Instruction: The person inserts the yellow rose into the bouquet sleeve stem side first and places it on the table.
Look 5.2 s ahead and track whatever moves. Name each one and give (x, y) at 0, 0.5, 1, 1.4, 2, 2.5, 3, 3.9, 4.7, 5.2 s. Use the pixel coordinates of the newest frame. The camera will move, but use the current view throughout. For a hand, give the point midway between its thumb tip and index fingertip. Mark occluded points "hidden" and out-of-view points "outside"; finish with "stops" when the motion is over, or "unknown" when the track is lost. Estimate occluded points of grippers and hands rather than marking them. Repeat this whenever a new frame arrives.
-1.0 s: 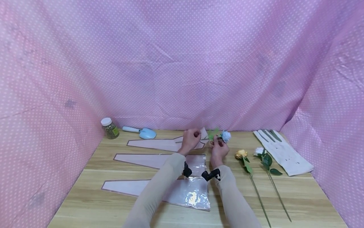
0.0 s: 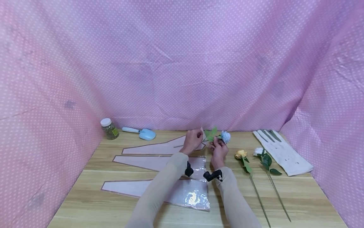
left hand: (201, 135) (202, 135) (199, 133) (199, 133) (199, 134) (201, 134) (204, 135) (203, 132) (195, 142) (194, 141)

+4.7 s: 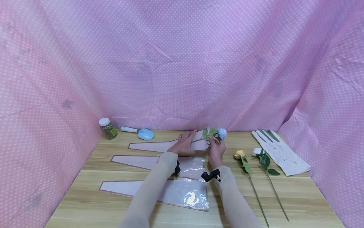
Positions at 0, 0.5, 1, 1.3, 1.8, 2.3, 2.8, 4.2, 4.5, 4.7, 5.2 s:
light blue rose: (207, 137) (205, 136) (203, 136) (202, 138) (200, 138) (199, 139) (197, 139) (194, 140) stops
right hand: (211, 136) (216, 132) (220, 132) (220, 133) (215, 134) (214, 134) (212, 133) (211, 137) (209, 139) (206, 141) (202, 144)

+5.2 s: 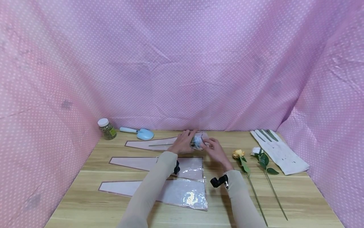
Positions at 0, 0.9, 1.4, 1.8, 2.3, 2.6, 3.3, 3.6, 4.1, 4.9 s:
light blue rose: (191, 142) (182, 142) stops
left hand: (195, 141) (190, 141) (188, 141) (187, 143) (186, 143) (185, 140) (182, 148) (184, 160) (188, 174) unknown
right hand: (201, 144) (205, 147) (205, 148) (206, 149) (207, 148) (208, 153) (205, 163) (203, 169) (200, 172) (200, 168)

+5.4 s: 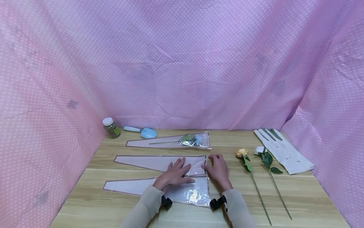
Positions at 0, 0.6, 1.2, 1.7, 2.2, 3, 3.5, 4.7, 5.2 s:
right hand: (205, 163) (203, 159) (204, 155) (204, 153) (200, 155) (198, 160) (196, 159) (202, 162) (203, 163)

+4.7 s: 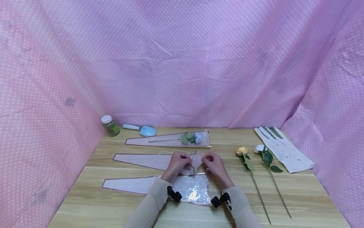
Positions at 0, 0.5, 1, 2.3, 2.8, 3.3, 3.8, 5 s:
right hand: (202, 161) (202, 162) (202, 162) (202, 163) (225, 157) (254, 169) (254, 180) (250, 173)

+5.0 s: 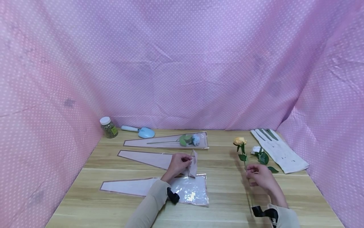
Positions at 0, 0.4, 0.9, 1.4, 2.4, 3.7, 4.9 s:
yellow rose: (246, 168) (245, 164) (248, 158) (249, 155) (229, 151) (231, 152) (224, 155)
right hand: (247, 173) (245, 167) (246, 162) (244, 157) (225, 152) (223, 153) (217, 157)

